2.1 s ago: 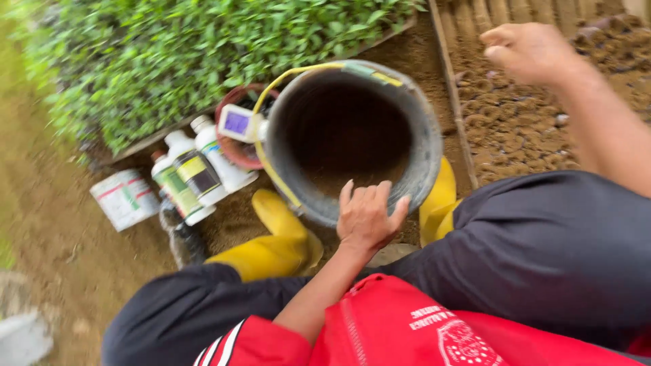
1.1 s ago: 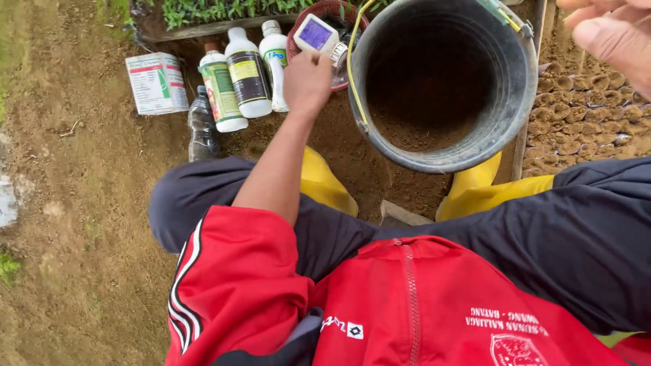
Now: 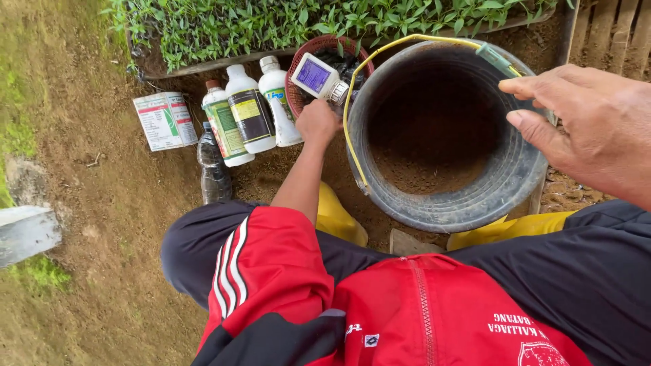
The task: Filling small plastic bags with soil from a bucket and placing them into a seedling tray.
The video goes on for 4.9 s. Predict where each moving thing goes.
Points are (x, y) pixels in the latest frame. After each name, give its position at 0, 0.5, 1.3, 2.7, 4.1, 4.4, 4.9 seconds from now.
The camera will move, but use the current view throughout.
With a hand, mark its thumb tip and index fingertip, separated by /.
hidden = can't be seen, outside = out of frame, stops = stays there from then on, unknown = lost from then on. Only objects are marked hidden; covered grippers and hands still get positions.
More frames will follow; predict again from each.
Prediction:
small clear plastic bag: hidden hidden (457, 150) (429, 114) (418, 119) (417, 121) (420, 116)
crumpled bunch of plastic bags: hidden (363, 116) (460, 103) stops
left hand: (336, 118)/(329, 121) (364, 114)/(369, 113) (403, 107)/(400, 62) (403, 109)/(407, 118) (400, 113)/(401, 112) (416, 133)/(409, 121) (400, 121)/(406, 120)
right hand: (515, 113)/(503, 82) (520, 117)/(513, 86) (473, 143)/(465, 135) (436, 121)/(432, 130) (425, 116)/(431, 117) (420, 120)/(428, 119) (447, 96)/(430, 95)

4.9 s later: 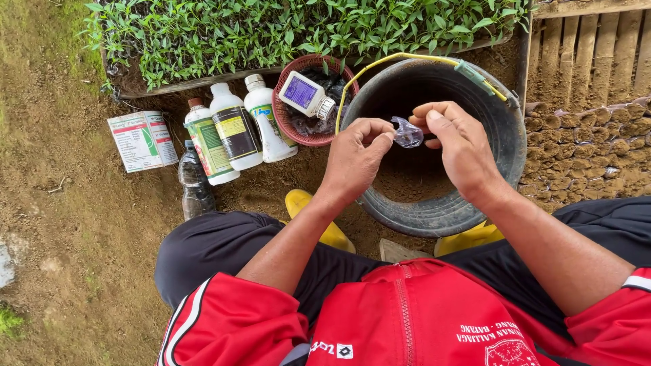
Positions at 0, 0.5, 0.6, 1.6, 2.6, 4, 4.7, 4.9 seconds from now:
small clear plastic bag: (407, 133) (405, 137) (406, 133) (414, 119) (392, 101) (401, 142) (410, 149) (409, 149)
left hand: (388, 138)/(394, 137) (391, 134)/(396, 132) (389, 132)/(393, 128) (396, 131)/(404, 109) (373, 113)/(391, 96) (401, 174)/(403, 149) (410, 175)/(415, 155) (407, 175)/(412, 156)
right hand: (430, 114)/(415, 114) (412, 128)/(407, 134) (416, 123)/(411, 130) (424, 117)/(417, 121) (376, 179)/(374, 153) (465, 94)/(451, 112) (444, 83)/(440, 127) (442, 88)/(438, 131)

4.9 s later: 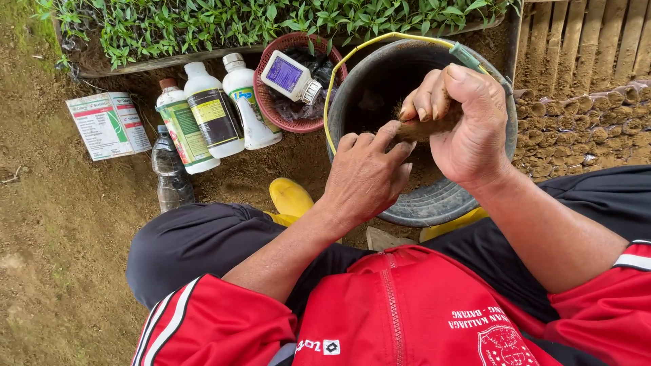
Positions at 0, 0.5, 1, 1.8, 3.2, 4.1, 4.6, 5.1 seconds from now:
small clear plastic bag: (405, 138) (405, 137) (392, 135) (414, 107) (398, 137) (378, 130) (386, 123) (385, 109)
left hand: (402, 165)/(408, 145) (405, 166)/(408, 144) (397, 156)/(393, 142) (403, 146)/(418, 115) (393, 164)/(404, 141) (378, 156)/(383, 131) (389, 152)/(393, 126) (337, 101)/(367, 109)
right hand: (449, 73)/(442, 120) (452, 87)/(429, 121) (419, 130)/(391, 125) (393, 177)/(395, 167) (437, 80)/(432, 110) (400, 123)/(374, 124) (385, 134)/(371, 107) (371, 116)/(362, 95)

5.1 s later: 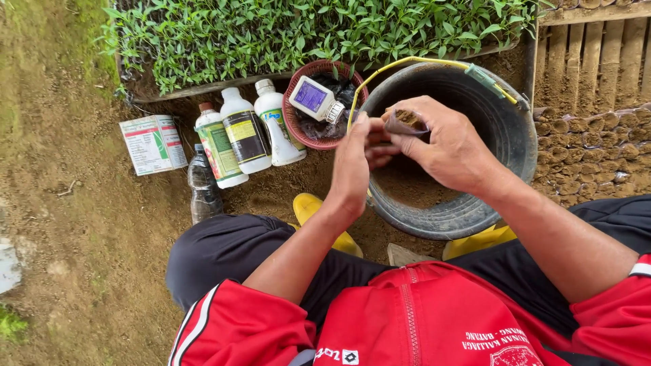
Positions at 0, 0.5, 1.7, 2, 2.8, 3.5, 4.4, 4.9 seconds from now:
small clear plastic bag: (406, 123) (379, 126) (375, 107) (362, 97) (417, 129) (486, 132) (427, 111) (428, 113)
left hand: (362, 116)/(389, 124) (351, 97)/(384, 108) (347, 78)/(387, 102) (334, 55)/(381, 90) (399, 89)/(430, 119) (483, 83)/(488, 117) (406, 73)/(426, 109) (407, 72)/(422, 111)
right hand: (393, 130)/(385, 111) (373, 153)/(371, 96) (384, 180)/(389, 167) (390, 188)/(400, 184) (506, 34)/(493, 93) (614, 22)/(568, 101) (454, 106)/(431, 103) (451, 113)/(431, 86)

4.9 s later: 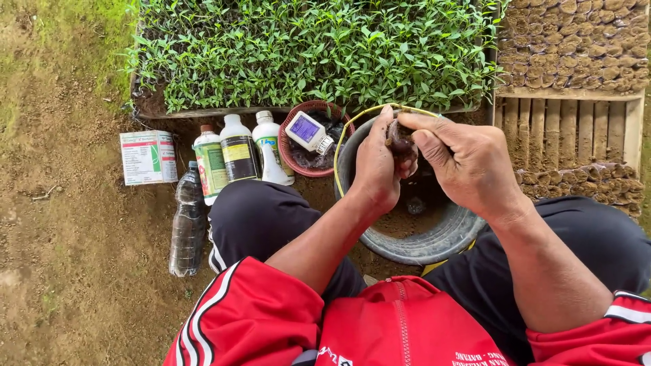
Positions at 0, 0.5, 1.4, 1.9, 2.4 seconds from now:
left hand: (387, 107)/(398, 138) (392, 109)/(404, 139) (396, 109)/(405, 137) (379, 103)/(415, 107) (370, 112)/(399, 102)
right hand: (418, 135)/(403, 114) (466, 96)/(439, 122) (422, 135)/(409, 125) (445, 117)/(440, 107) (393, 144)/(393, 121)

